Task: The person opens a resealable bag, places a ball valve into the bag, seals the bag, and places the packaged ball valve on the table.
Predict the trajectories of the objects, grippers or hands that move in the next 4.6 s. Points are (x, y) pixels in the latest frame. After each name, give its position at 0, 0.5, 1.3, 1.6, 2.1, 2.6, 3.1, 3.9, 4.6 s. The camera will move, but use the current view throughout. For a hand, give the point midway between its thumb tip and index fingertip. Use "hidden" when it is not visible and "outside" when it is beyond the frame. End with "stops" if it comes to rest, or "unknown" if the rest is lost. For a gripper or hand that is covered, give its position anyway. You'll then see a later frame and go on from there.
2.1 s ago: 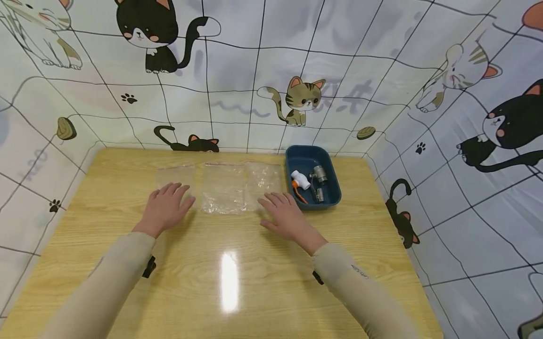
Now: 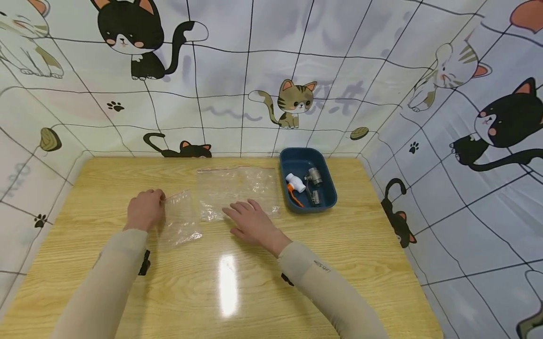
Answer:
small clear resealable bag: (177, 219) (173, 225) (213, 232) (223, 234) (236, 226) (240, 228) stops
left hand: (166, 202) (158, 201) (216, 203) (233, 207) (241, 207) (244, 211) (243, 214) (240, 222) (245, 206)
right hand: (230, 221) (234, 218) (244, 203) (240, 207) (246, 213) (248, 211) (246, 212) (250, 216) (247, 216)

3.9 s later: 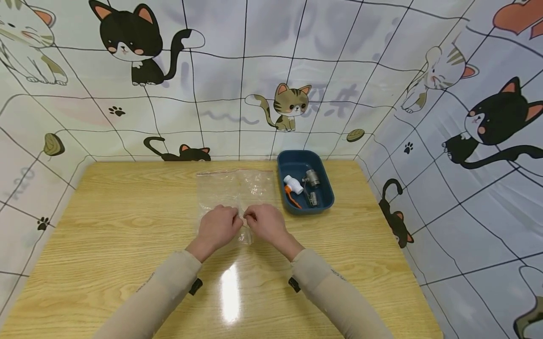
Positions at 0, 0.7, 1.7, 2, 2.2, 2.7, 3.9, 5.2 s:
left hand: (237, 223) (242, 207) (242, 210) (240, 209) (239, 208) (236, 204) (237, 204) (237, 209)
right hand: (247, 217) (244, 217) (248, 220) (251, 217) (250, 219) (256, 226) (249, 223) (305, 196)

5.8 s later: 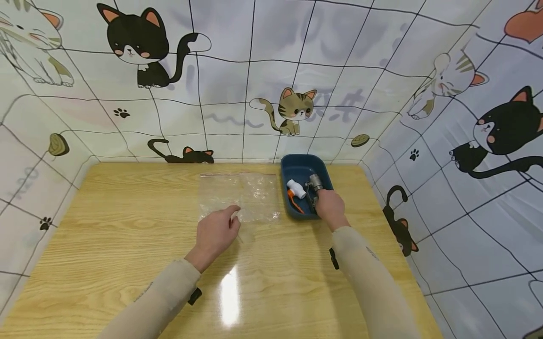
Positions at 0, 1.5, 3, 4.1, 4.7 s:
small metal ball valve with blue handle: (315, 200) (314, 198) (287, 196) (259, 224) (256, 223)
right hand: (322, 199) (321, 199) (293, 191) (266, 219) (262, 217)

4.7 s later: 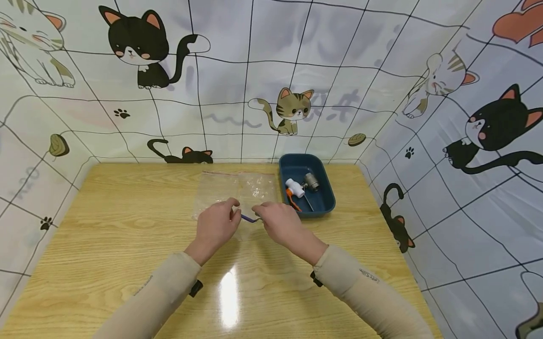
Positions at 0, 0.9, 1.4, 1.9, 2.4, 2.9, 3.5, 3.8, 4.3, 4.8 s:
small metal ball valve with blue handle: (255, 220) (248, 223) (247, 224) (247, 225) (244, 228) (241, 226) (242, 227) (242, 228) (243, 229) (245, 225)
left hand: (242, 209) (245, 217) (245, 214) (246, 213) (242, 210) (239, 206) (231, 206) (232, 205) (237, 210) (238, 211)
right hand: (261, 214) (254, 223) (249, 227) (253, 230) (249, 226) (247, 223) (246, 213) (245, 215) (246, 214) (253, 208)

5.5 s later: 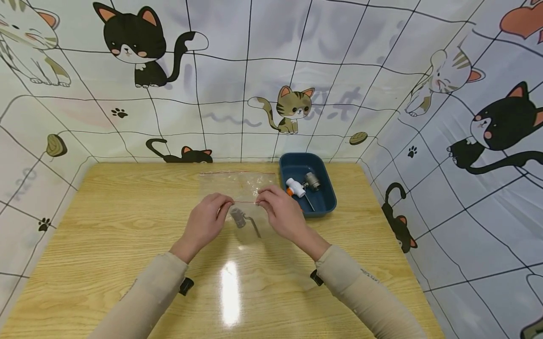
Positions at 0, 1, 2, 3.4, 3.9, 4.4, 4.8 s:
left hand: (236, 205) (241, 210) (244, 211) (244, 217) stops
right hand: (260, 203) (261, 201) (249, 214) stops

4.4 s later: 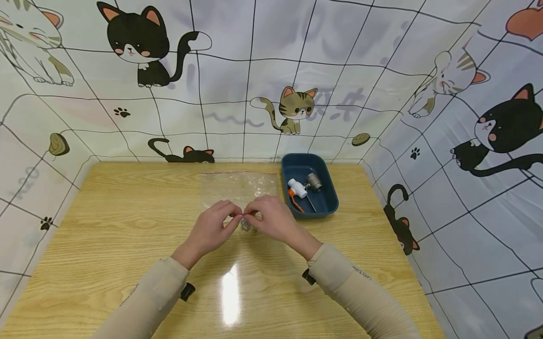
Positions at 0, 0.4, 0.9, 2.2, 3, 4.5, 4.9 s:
right hand: (246, 217) (248, 216) (247, 216) (251, 215) (253, 214) (257, 213) (258, 211)

